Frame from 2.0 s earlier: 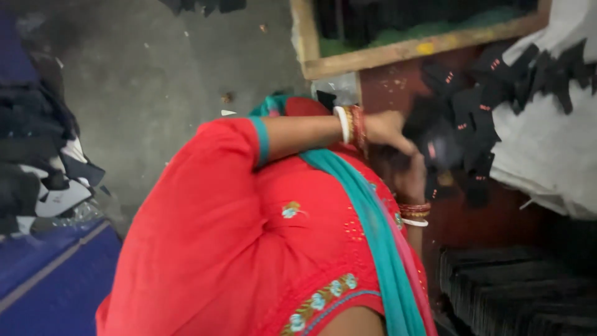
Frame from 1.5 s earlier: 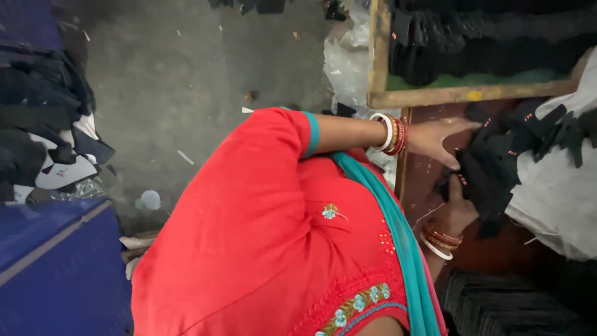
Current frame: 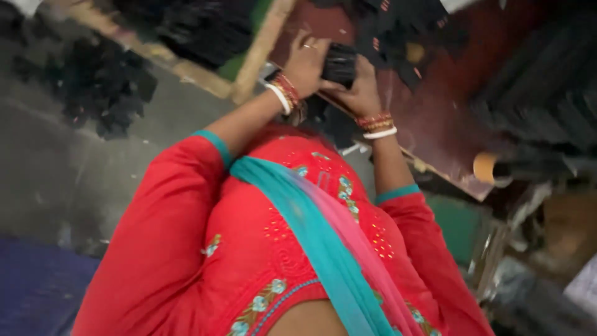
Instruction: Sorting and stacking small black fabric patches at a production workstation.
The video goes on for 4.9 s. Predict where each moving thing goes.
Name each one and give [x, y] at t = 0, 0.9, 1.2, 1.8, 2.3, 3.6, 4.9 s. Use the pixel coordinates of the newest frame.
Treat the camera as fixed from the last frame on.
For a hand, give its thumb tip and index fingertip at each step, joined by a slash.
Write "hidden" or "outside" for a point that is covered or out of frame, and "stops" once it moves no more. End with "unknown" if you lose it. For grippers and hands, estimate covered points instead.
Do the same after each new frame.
stack of black fabric patches: [340, 65] [542, 4] outside outside [523, 26] stops
wooden frame tray of black patches: [187, 33] [187, 33] [187, 33] [187, 33] [187, 33] outside outside
stack of black fabric patches: hidden hidden hidden hidden hidden [152, 12] outside
left hand: [342, 89]/[329, 39] [337, 61]/[341, 50] [344, 63]/[346, 55] [325, 74]/[322, 64] [269, 25]/[262, 18] outside outside
right hand: [319, 85]/[334, 59] [514, 12]/outside outside outside [391, 35]/[377, 34] [398, 79]/[388, 66] outside

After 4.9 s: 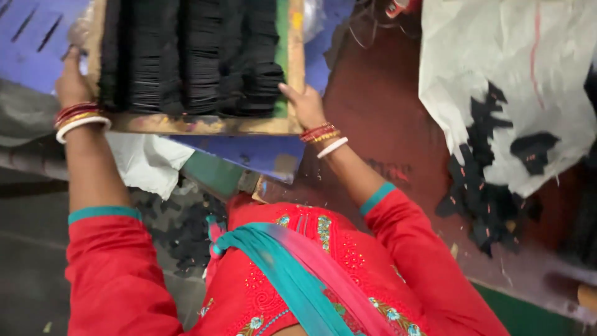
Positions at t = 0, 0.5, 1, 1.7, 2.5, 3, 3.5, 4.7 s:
wooden frame tray of black patches: [194, 56] [199, 37] hidden hidden hidden hidden hidden hidden
stack of black fabric patches: [249, 49] [316, 92] hidden hidden hidden [305, 145] [297, 137] [292, 144]
left hand: [73, 48]/[90, 73] [84, 72]/[93, 80] [195, 74]/[199, 74] [357, 158]/[360, 156] [332, 142]/[335, 149] [319, 142]/[327, 146] [313, 138]/[316, 144] [307, 146]/[308, 152]
right hand: [281, 85]/[283, 89] [348, 145]/[347, 141] [443, 159]/[444, 157] [368, 165]/[371, 161] [354, 165]/[348, 159] [358, 140]/[359, 125] [395, 168]/[405, 143] [356, 140]/[359, 126]

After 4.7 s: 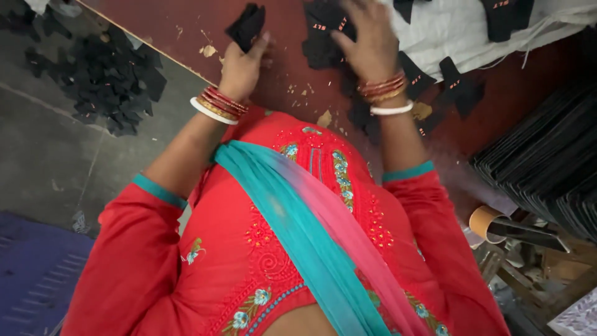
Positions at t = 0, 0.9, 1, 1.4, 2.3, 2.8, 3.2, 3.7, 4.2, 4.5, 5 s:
stack of black fabric patches: [246, 28] [281, 62] [276, 60] [282, 53] [260, 65] [262, 66] [165, 33] [224, 46] [206, 54] [187, 39] [243, 78]
left hand: [267, 35]/[267, 44] [294, 75]/[293, 58] [295, 72]/[291, 55] [298, 62]/[300, 62] [282, 79]/[282, 87] [277, 73]/[282, 74] [198, 43]/[193, 44] [247, 52]/[244, 55] [233, 56]/[232, 57] [219, 46]/[213, 51] [251, 105]/[248, 76]
right hand: [331, 34]/[338, 12] [395, 54]/[402, 30] [393, 51]/[405, 28] [330, 83]/[333, 59] [337, 119]/[348, 86] [313, 80]/[320, 46] [308, 59]/[315, 27] [264, 61]/[271, 55] [266, 66]/[279, 62] [261, 23]/outside [260, 86]/[268, 76]

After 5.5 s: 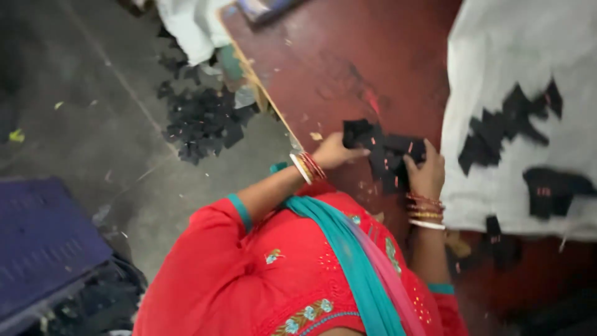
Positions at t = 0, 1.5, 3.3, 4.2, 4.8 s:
stack of black fabric patches: [357, 135] [330, 91] [362, 108] [346, 97] [348, 104]
left hand: [364, 153]/[360, 148] [347, 111]/[339, 114] [364, 132]/[359, 124] [355, 124]/[355, 117] [361, 127]/[362, 121]
right hand: [406, 158]/[428, 142] [396, 150]/[412, 146] unknown

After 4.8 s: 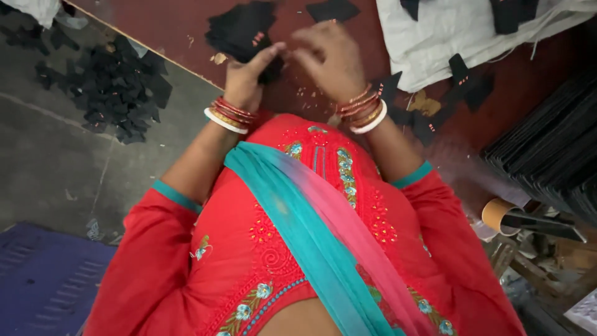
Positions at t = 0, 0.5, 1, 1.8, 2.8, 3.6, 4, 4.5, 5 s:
stack of black fabric patches: [243, 33] [265, 35] [287, 33] [315, 46] [309, 42] [306, 41] [312, 47] [331, 36] [291, 45]
left hand: [272, 51]/[273, 42] [287, 53]/[289, 45] [305, 71]/[309, 36] [323, 80]/[324, 68] [327, 80]/[328, 55] [327, 77]/[328, 51] [320, 72]/[329, 59] [341, 69]/[341, 53] [314, 65]/[303, 41]
right hand: [298, 53]/[299, 33] [289, 65]/[294, 47] [354, 77]/[369, 69] unknown

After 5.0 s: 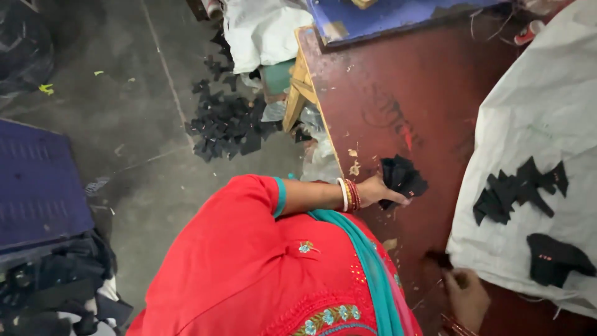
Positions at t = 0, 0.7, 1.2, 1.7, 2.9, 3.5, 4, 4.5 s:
stack of black fabric patches: [402, 178] [421, 214] [425, 218] [403, 213] [401, 209] [401, 205] [395, 184] [515, 248]
left hand: [407, 201]/[409, 183] [409, 231]/[415, 219] [401, 223]/[418, 179] [393, 228]/[409, 191] [390, 227]/[400, 193] [392, 219]/[400, 185] [385, 203]/[403, 164] [389, 184]/[403, 166]
right hand: [443, 272]/[451, 272] [418, 230]/[408, 214] [403, 221]/[413, 213] [387, 223]/[405, 208] [376, 213]/[399, 205] [380, 207]/[401, 195] [389, 200]/[409, 185] [495, 234]/[530, 253]

